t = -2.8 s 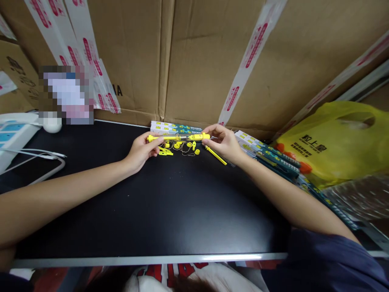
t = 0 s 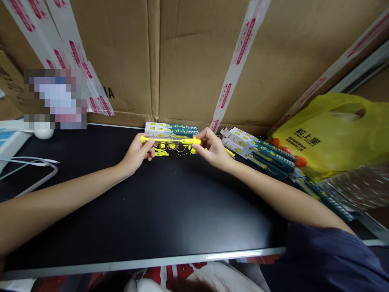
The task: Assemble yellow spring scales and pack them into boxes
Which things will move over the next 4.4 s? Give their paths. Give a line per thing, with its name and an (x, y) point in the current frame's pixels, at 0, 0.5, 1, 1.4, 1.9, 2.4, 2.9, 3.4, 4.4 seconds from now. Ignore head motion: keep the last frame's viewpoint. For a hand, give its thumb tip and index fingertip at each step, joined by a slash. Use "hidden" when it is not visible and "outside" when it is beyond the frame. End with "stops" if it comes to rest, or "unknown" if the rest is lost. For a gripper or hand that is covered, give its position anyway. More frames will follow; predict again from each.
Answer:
left hand: (156, 140)/(151, 140) (156, 140)/(152, 139) (157, 140)/(152, 140) (157, 140)/(152, 139) (156, 141)/(153, 140) (157, 140)/(153, 140) (157, 141)/(154, 140) (146, 136)/(146, 136) (150, 136)/(143, 139)
right hand: (192, 148)/(198, 142) (193, 145)/(197, 139) (193, 147)/(197, 143) (193, 146)/(198, 141) (192, 147)/(197, 141) (193, 147)/(198, 141) (193, 146)/(196, 139) (196, 139)/(199, 134) (192, 144)/(195, 138)

